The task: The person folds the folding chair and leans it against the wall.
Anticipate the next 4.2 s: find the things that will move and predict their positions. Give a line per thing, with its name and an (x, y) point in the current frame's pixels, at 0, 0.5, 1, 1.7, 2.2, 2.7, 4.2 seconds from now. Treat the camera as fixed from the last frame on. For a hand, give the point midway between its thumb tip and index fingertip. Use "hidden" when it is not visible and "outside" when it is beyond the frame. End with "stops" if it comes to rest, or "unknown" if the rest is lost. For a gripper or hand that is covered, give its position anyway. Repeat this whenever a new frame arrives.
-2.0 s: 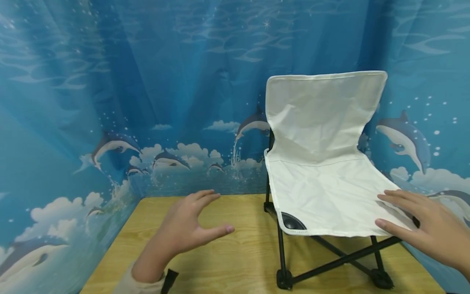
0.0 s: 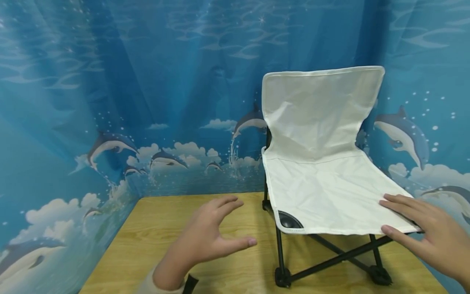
left hand: (250, 219) (259, 222) (270, 222) (286, 224) (302, 228) (319, 232) (319, 221)

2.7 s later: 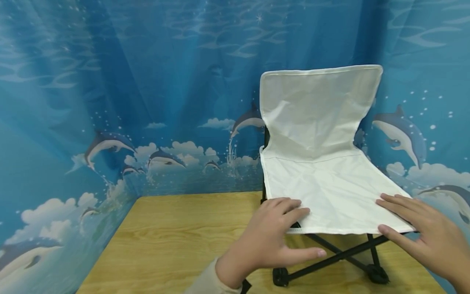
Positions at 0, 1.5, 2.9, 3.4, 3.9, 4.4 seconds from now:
white folding chair: (319, 171) (317, 168) (312, 170) (306, 170) (301, 171) (296, 172)
left hand: (316, 232) (316, 220) unknown
right hand: (376, 212) (375, 213) (369, 215) (362, 215) (356, 216) (349, 217)

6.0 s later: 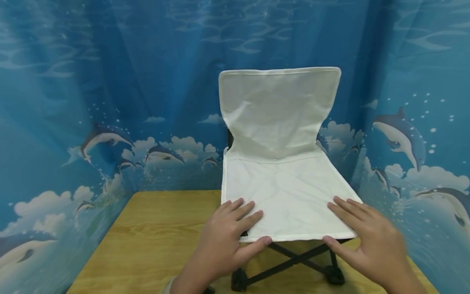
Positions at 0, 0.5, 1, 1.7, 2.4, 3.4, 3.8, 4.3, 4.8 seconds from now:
white folding chair: (278, 172) (273, 172) (269, 173) (261, 173) (255, 173) (247, 174) (244, 173) stops
left hand: (267, 227) (261, 227) (254, 226) unknown
right hand: (324, 221) (318, 222) (312, 223) (303, 222) (295, 223) (283, 224) (278, 224) stops

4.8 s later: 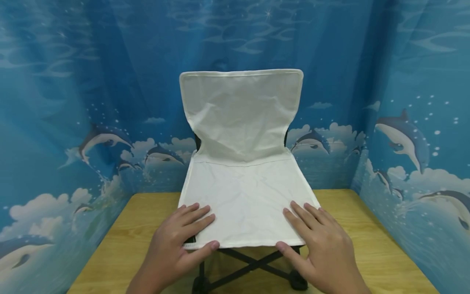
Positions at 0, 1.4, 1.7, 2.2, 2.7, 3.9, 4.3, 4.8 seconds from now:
right hand: (280, 226) (290, 228) (289, 228) (287, 228) (286, 229) (282, 227) stops

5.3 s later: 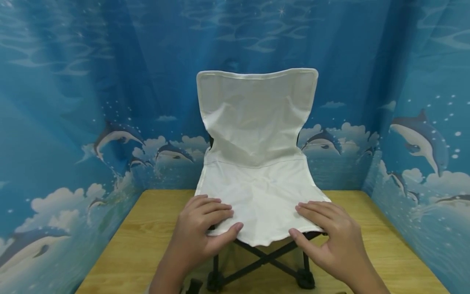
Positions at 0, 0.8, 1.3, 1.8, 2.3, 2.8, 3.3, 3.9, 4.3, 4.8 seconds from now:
white folding chair: (256, 176) (257, 178) (258, 179) (259, 180) (259, 181) (261, 182) (262, 183) stops
left hand: (238, 221) (243, 216) (247, 212) (253, 210) (259, 206) (264, 203) (265, 197) (259, 204) stops
right hand: (292, 221) (292, 217) (290, 217) (290, 214) (287, 212) (284, 211) (278, 212) (275, 212) (273, 215) (271, 213)

